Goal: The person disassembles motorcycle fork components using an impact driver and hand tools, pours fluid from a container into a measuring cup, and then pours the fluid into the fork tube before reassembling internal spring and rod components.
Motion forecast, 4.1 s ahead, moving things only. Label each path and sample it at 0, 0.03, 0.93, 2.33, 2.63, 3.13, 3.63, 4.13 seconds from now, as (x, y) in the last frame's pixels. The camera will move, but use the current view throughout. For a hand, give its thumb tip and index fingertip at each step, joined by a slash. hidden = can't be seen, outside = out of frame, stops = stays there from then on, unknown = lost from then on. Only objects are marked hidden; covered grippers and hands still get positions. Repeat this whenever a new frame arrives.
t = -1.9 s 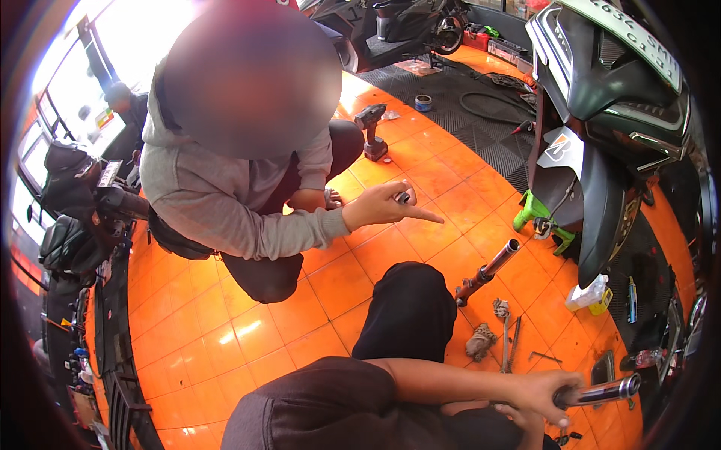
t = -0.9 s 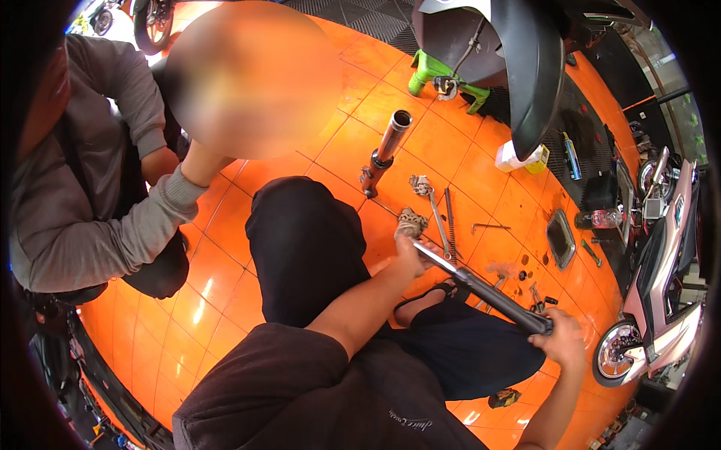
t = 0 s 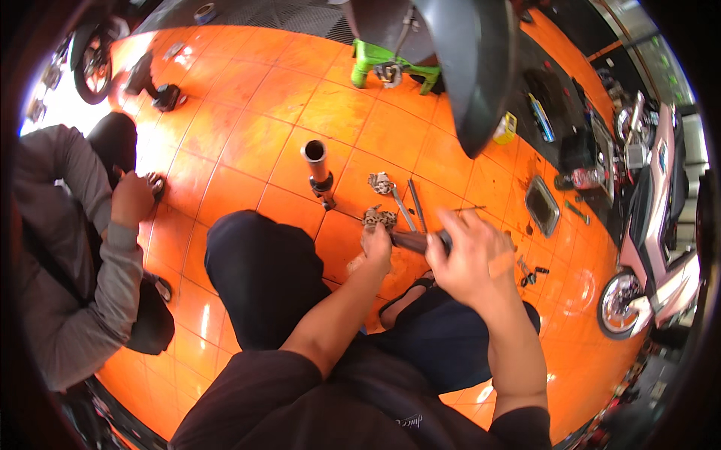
black fork leg with chrome tube: (417, 242) (415, 237) (407, 238) (440, 266) (444, 262) (434, 257) (405, 230) (424, 233)
hex bit socket: hidden hidden (463, 344) (507, 282) (486, 286) hidden hidden hidden
left hand: (381, 222)/(380, 226) (383, 218)/(379, 219) (415, 236)/(429, 218) (462, 275)/(465, 252) (465, 276)/(467, 248) (454, 267)/(459, 242) (415, 233)/(421, 218) (442, 249)/(442, 232)
right hand: (434, 244)/(442, 214) (431, 234)/(441, 203) (458, 341)/(459, 340) (511, 291)/(511, 287) (496, 292)/(507, 287) (457, 284)/(465, 273) (451, 361)/(449, 377) (505, 362)/(501, 362)

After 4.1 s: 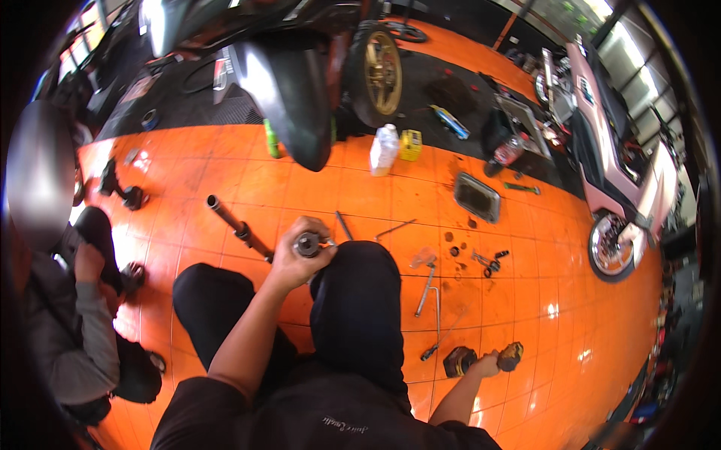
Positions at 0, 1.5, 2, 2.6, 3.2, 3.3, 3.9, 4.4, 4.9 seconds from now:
black fork leg with chrome tube: (309, 244) hidden (319, 262) (318, 267) (319, 264) (319, 267) (316, 266) (325, 256) (315, 251)
yellow and black impact driver: (487, 360) (174, 260) (191, 241) (165, 239) (183, 243) (190, 247) (247, 263) (350, 253) (476, 342)
hex bit socket: hidden (313, 253) hidden hidden hidden hidden hidden (354, 242) hidden
right hand: (496, 348)/(493, 351) (370, 283)/(368, 257) (379, 274)/(372, 247) (361, 276)/(340, 242) (367, 272)/(361, 244) (368, 276)/(362, 246) (386, 288)/(393, 256) (409, 291)/(420, 244) (469, 333)/(477, 334)

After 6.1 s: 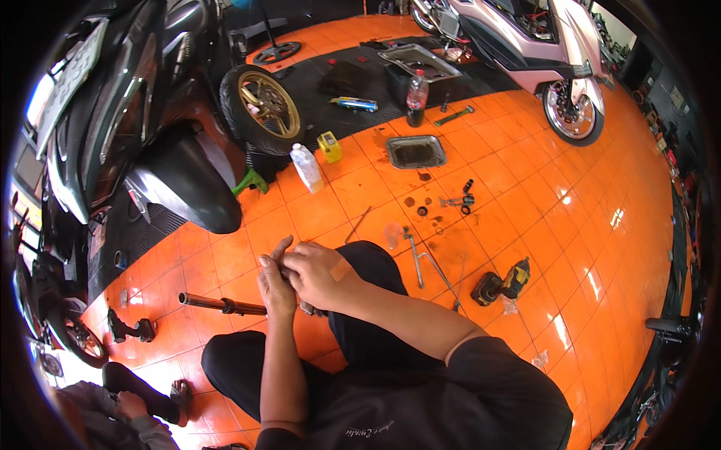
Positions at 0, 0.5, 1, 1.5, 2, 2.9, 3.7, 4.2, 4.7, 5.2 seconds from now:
black fork leg with chrome tube: (291, 281) (295, 283) (294, 266) (257, 272) (201, 410) (233, 356) (211, 373) stops
dirty crumpled rag: (314, 298) (314, 298) (314, 298) (314, 298) (314, 298) (314, 298) (346, 361) (366, 310) (308, 318) (318, 327)
long dark fork spring: hidden hidden hidden hidden (322, 310) (334, 260) (346, 262) stops
hex bit socket: hidden (299, 263) (446, 303) hidden hidden hidden hidden hidden hidden hidden
left hand: (261, 257)/(287, 244) (267, 266)/(286, 240) (308, 268)/(300, 262) (283, 261)/(275, 260) (214, 424)/(196, 398) (166, 373)/(177, 369) (150, 399)/(163, 396) (150, 408)/(160, 397) stops
right hand: (293, 274)/(290, 266) (301, 261)/(301, 253) (445, 300)/(445, 303) (424, 221)/(424, 211) (311, 298)/(309, 298) (350, 269)/(349, 260) (349, 360)/(343, 356) (363, 321)/(363, 317) (309, 322)/(303, 316) (312, 324)/(312, 329)

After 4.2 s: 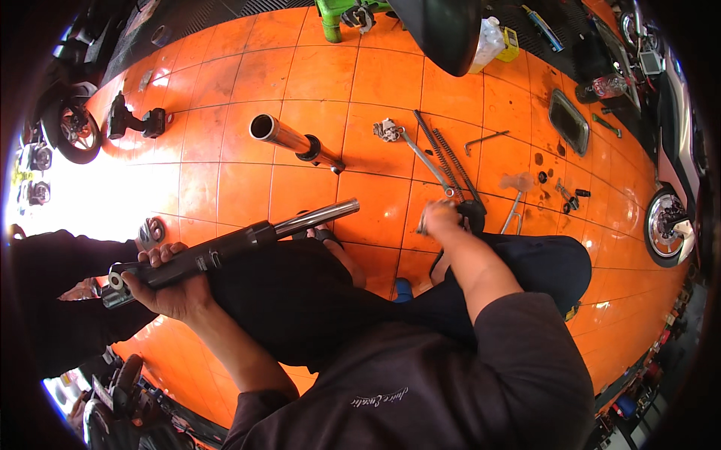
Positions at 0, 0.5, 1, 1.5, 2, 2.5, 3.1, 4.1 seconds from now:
black fork leg with chrome tube: (229, 246) (233, 241) (232, 240) (245, 260) (348, 268) (401, 227) (401, 186) (376, 198)
dirty crumpled rag: (434, 219) (373, 189) (386, 214) (326, 266) (480, 290) (423, 262) (489, 168) (427, 177)
left hand: (123, 275)/(142, 258) (124, 262)/(141, 249) (124, 265)/(144, 248) (153, 247)/(180, 237) (239, 207)/(254, 206) (395, 191)/(404, 190) (383, 178)/(391, 176) (355, 180)/(364, 179)
right hand: (422, 228)/(424, 223) (374, 194)/(370, 183) (385, 206)/(378, 210) (337, 283)/(322, 237) (487, 320)/(487, 287) (460, 275)/(448, 259) (516, 167)/(475, 159) (385, 219)/(388, 197)

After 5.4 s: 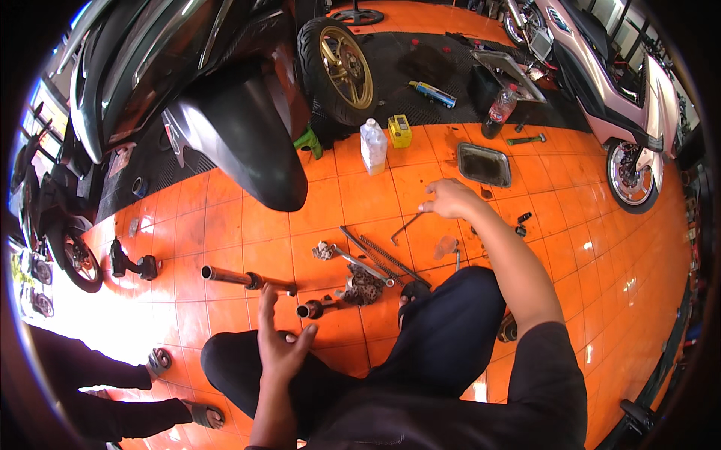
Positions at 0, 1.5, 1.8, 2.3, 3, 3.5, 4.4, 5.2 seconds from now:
white plastic oil bottle: (373, 146) (382, 211) (386, 215) (386, 214) (392, 208) (386, 213) (393, 212) (452, 112)
small white bottle cap: (371, 123) (375, 198) (395, 202) (421, 207) (450, 213) (431, 240) stops
clear plastic measuring cup: (446, 245) (446, 245) (446, 245) (446, 245) (446, 245) (445, 249) (358, 198) (292, 225)
left hand: (311, 326)/(271, 291) (407, 212)/(369, 200) (402, 213)/(366, 200) (406, 211)/(369, 201) (412, 210)/(367, 202) (410, 248)/(381, 240) (382, 223)/(344, 204) (350, 237)/(318, 179)
right hand: (420, 205)/(430, 190) (374, 200)/(385, 199) (377, 206)/(376, 203) (374, 203)/(374, 195) (446, 215)/(447, 210) (451, 237)/(453, 233) (383, 227)/(397, 201) (464, 159)/(485, 86)

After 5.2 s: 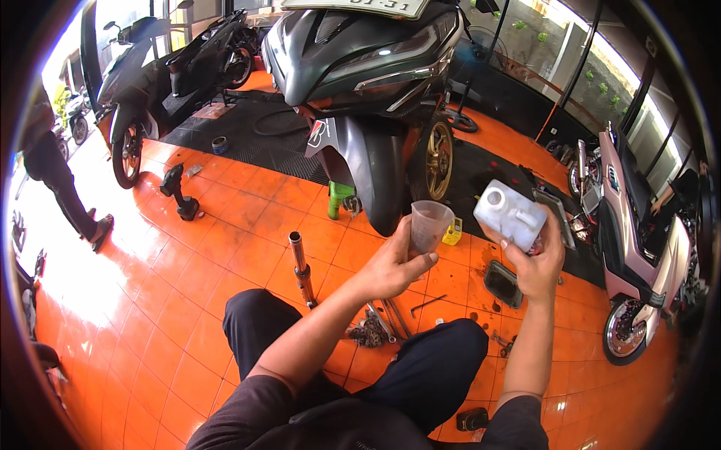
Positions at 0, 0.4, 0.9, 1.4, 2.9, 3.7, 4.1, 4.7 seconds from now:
white plastic oil bottle: (510, 216) (490, 212) (478, 210) (473, 211) (458, 211) stops
clear plastic measuring cup: (428, 226) (404, 224) (386, 224) (382, 228) (360, 233) (354, 233) stops
left hand: (434, 257)/(424, 220) (421, 257)/(417, 212) (411, 256)/(409, 210) (407, 258)/(405, 212) (394, 262)/(391, 212) stops
right hand: (506, 244)/(531, 209) (500, 240)/(521, 194) (499, 237)/(509, 187) (493, 235)/(505, 187) (474, 232)/(488, 183) (469, 231)/(484, 184) (470, 233)/(485, 185) (474, 234)/(485, 181)

